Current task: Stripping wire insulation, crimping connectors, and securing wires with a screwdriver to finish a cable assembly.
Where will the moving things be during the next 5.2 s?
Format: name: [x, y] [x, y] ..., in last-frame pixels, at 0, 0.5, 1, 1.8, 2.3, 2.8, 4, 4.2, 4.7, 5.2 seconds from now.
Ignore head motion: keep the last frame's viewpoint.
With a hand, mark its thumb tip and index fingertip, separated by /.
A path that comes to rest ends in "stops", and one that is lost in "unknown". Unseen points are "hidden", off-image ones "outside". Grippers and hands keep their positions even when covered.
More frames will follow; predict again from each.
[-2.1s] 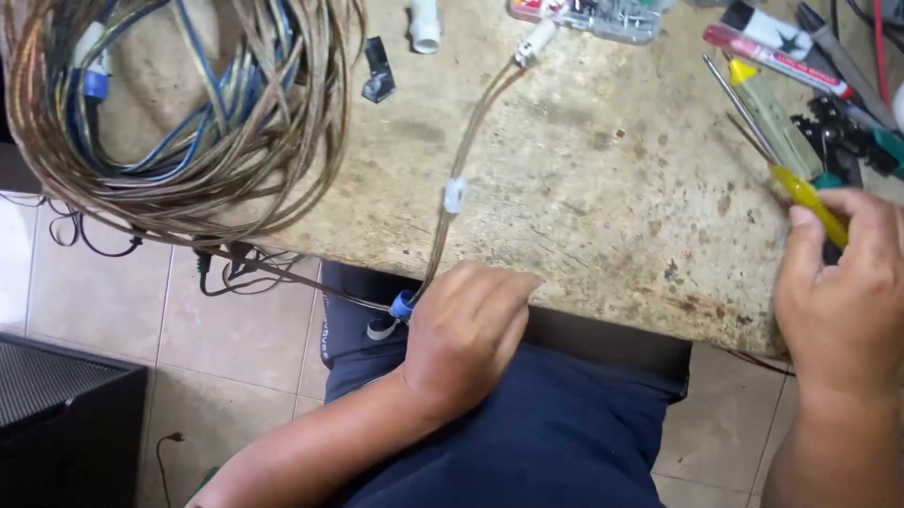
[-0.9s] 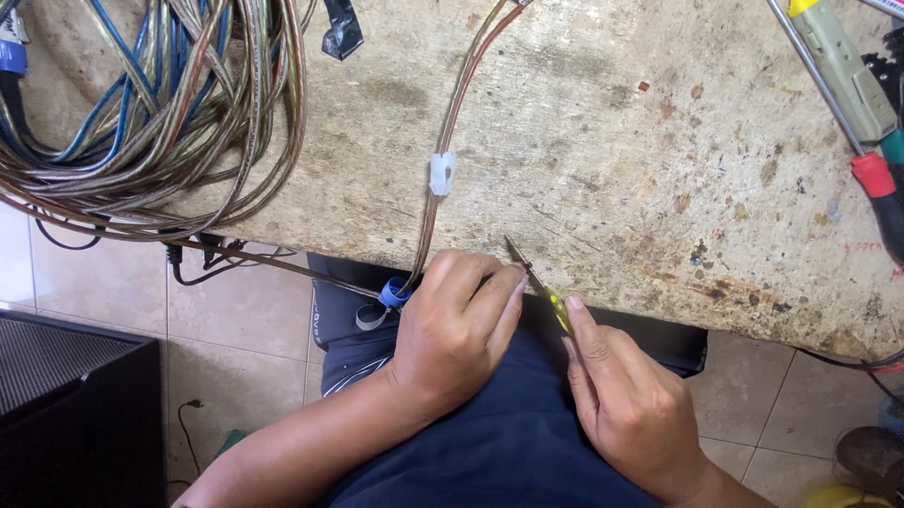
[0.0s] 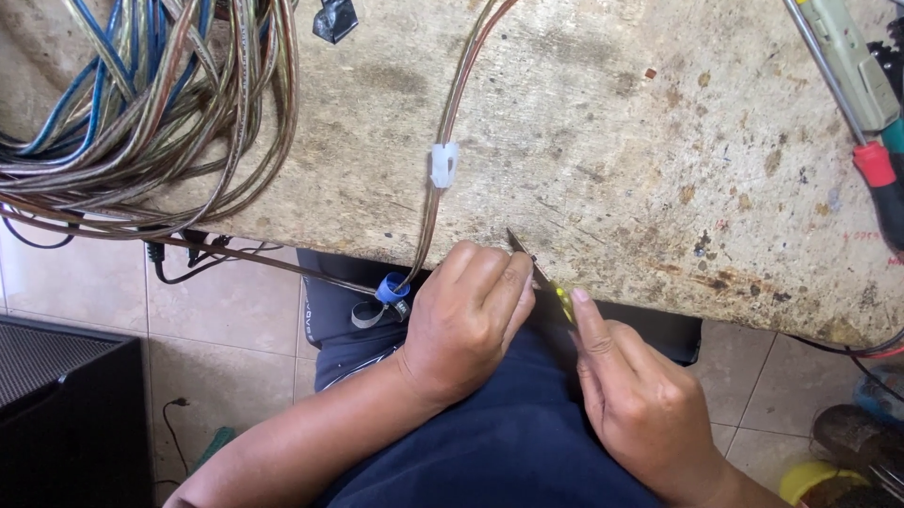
yellow utility knife: [566, 305] [560, 299] [565, 332] [561, 316] [559, 318] [566, 312] [681, 201] stops
small metal wire ferrule: [534, 258] [534, 258] [541, 281] [544, 287] [546, 285] [547, 288] hidden hidden outside outside
left hand: [534, 273]/[528, 257] [535, 269]/[527, 258] [539, 295]/[533, 279] [535, 299]/[535, 279] [530, 297]/[537, 279] [530, 298]/[536, 279] [534, 208]/[507, 198] [518, 42]/[494, 19] outside outside
right hand: [582, 340]/[577, 290] [579, 339]/[569, 288] [573, 368]/[580, 327] [570, 365]/[584, 318] [570, 366]/[582, 324] [575, 358]/[590, 319] [564, 281]/[572, 266] [690, 22]/outside outside outside

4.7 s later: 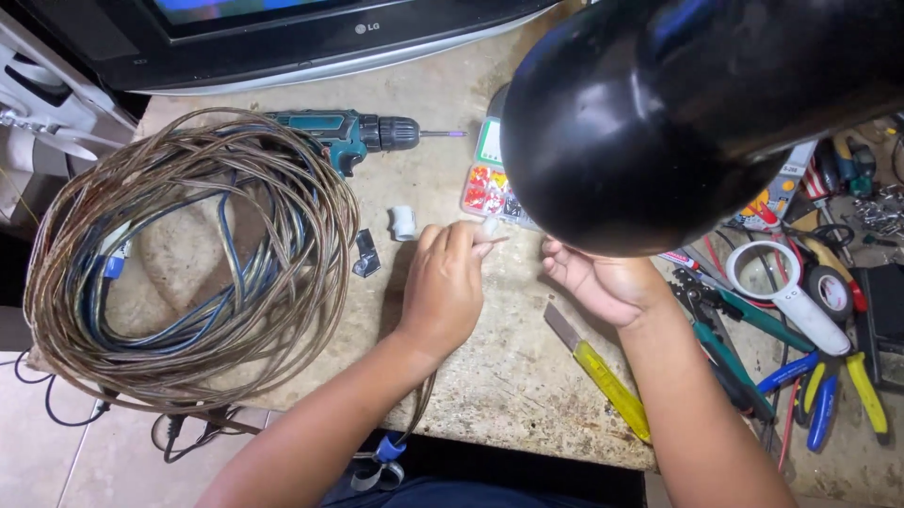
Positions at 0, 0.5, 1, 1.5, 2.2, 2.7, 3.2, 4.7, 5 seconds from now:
small metal wire ferrule: [501, 240] [514, 216] [518, 224] [522, 228] [524, 237] [526, 243] stops
left hand: [486, 248]/[481, 248] [502, 226]/[506, 216] [505, 225]/[511, 219] [510, 231]/[514, 225] [512, 238]/[515, 233] stops
right hand: [561, 232]/[559, 226] [569, 223]/[561, 208] [557, 240]/[553, 227] [548, 240]/[547, 228] [533, 240]/[533, 228] [528, 240]/[535, 223] [533, 252]/[535, 238] [538, 254]/[551, 230] [537, 239]/[541, 219]

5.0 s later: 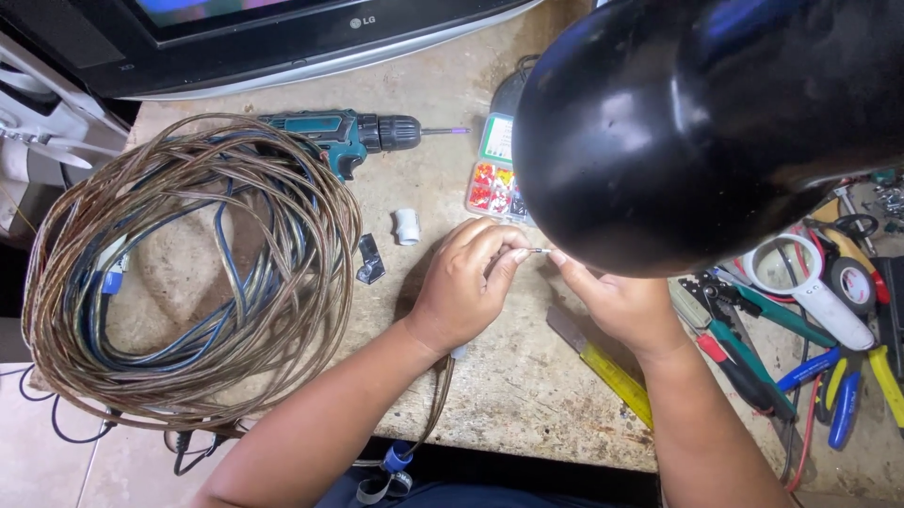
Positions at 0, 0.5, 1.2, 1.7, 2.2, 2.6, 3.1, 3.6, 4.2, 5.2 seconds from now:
green-handled crimping pliers: [744, 312] [744, 312] [744, 312] [744, 312] [744, 312] [744, 312] [744, 312] [734, 313] [805, 305] [602, 333]
brown speaker cable with connector: [456, 353] [456, 353] [468, 380] [470, 376] [471, 379] [481, 391] [494, 383] [471, 365] [465, 367] [461, 383]
small metal wire ferrule: [540, 251] [543, 259] [540, 266] [528, 253] [533, 253] [524, 249] [514, 244] [506, 240] [507, 235] [531, 255]
left hand: [526, 247]/[527, 246] [535, 258]/[539, 251] [534, 271]/[528, 269] [516, 260]/[520, 249] [520, 261]/[522, 250] [523, 277]/[526, 267] [526, 281]/[528, 263] [501, 257]/[504, 242] [499, 258]/[510, 226] [521, 273]/[530, 256]
right hand: [548, 246]/[552, 224] [548, 255]/[548, 248] [541, 265]/[546, 270] [559, 246]/[559, 248] [536, 249]/[535, 240] [539, 272]/[532, 253] [552, 260]/[541, 259] [739, 333]/[746, 344] [820, 331]/[839, 322] [640, 360]/[575, 337]

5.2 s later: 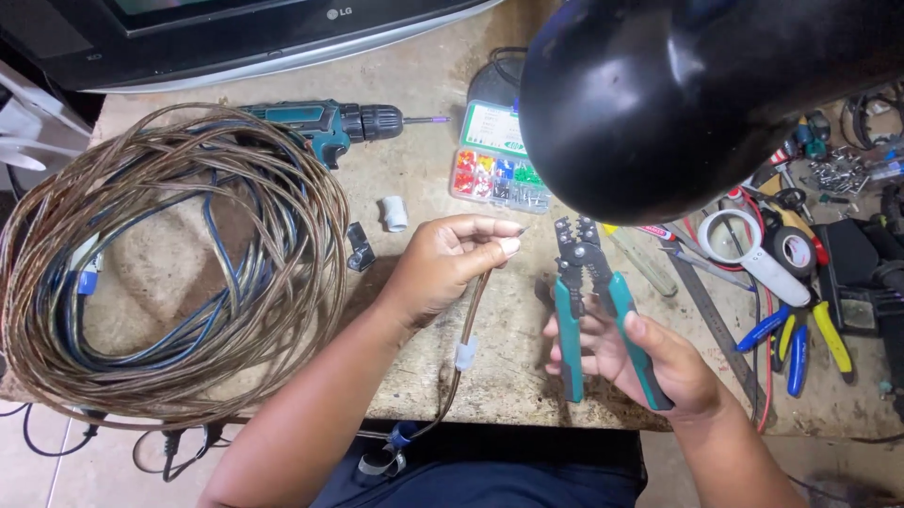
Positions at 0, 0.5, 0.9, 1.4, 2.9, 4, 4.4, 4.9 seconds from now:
green-handled crimping pliers: [590, 299] [577, 307] [577, 302] [574, 303] [573, 301] [603, 283] stops
right hand: [628, 319]/[567, 304] [604, 313]/[544, 311] [604, 309]/[558, 341] [601, 310]/[553, 342] [597, 317]/[559, 347] [654, 264]/[565, 266] [660, 274]/[567, 257] [657, 275]/[566, 259]

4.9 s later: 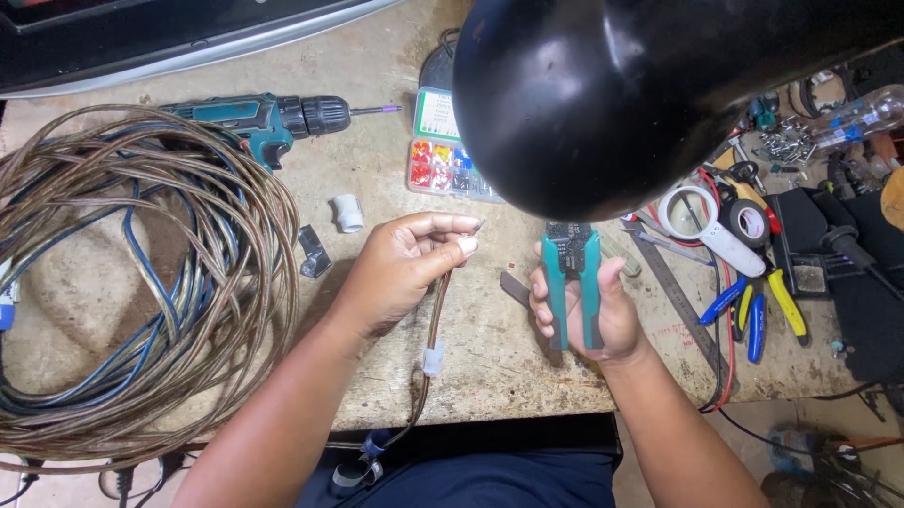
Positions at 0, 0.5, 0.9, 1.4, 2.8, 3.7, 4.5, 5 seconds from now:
green-handled crimping pliers: [572, 271] [571, 270] [570, 270] [542, 273] [521, 287] stops
brown speaker cable with connector: [432, 360] [431, 358] [430, 358] [429, 361] [418, 371] stops
small metal wire ferrule: [480, 224] [479, 225] [478, 227] [476, 230] [469, 233] stops
left hand: [472, 249]/[478, 219] [473, 250]/[477, 219] [473, 249]/[477, 219] [467, 249]/[471, 221] [459, 253]/[466, 234] stops
right hand: [619, 259]/[530, 247] [617, 263]/[532, 248] [614, 264]/[530, 248] [572, 276]/[510, 292] [536, 310]/[504, 303] [535, 309]/[504, 302] [528, 316]/[513, 321] [525, 313]/[509, 315]

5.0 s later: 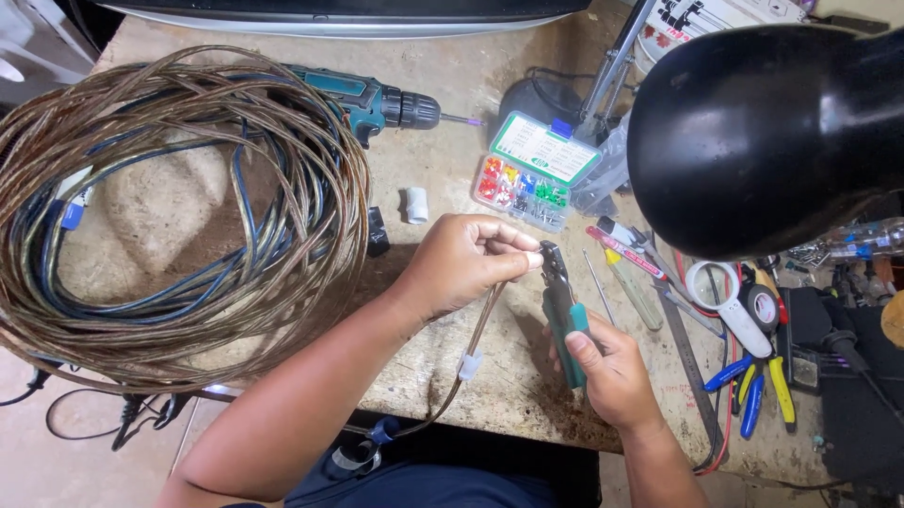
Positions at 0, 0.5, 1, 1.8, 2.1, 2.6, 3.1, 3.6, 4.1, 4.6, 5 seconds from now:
green-handled crimping pliers: [562, 310] [562, 310] [568, 309] [567, 310] [566, 311] [565, 311] [565, 312] [565, 312] [564, 312] [606, 299] [617, 298]
left hand: [538, 263]/[536, 249] [533, 261]/[537, 245] [533, 260]/[540, 245] [531, 263]/[542, 245] [531, 262]/[541, 247] [533, 262]/[541, 247] [534, 263]/[538, 250] [533, 264]/[537, 252] [527, 261]/[534, 251] [516, 247]/[545, 233] [543, 267]/[551, 255]
right hand: [571, 334]/[547, 334] [571, 332]/[549, 336] [579, 330]/[550, 321] [578, 331]/[549, 320] [577, 330]/[549, 322] [578, 332]/[549, 325] [576, 332]/[550, 329] [584, 332]/[543, 332] [575, 333]/[550, 333] [600, 332]/[617, 272] [599, 326]/[648, 285]

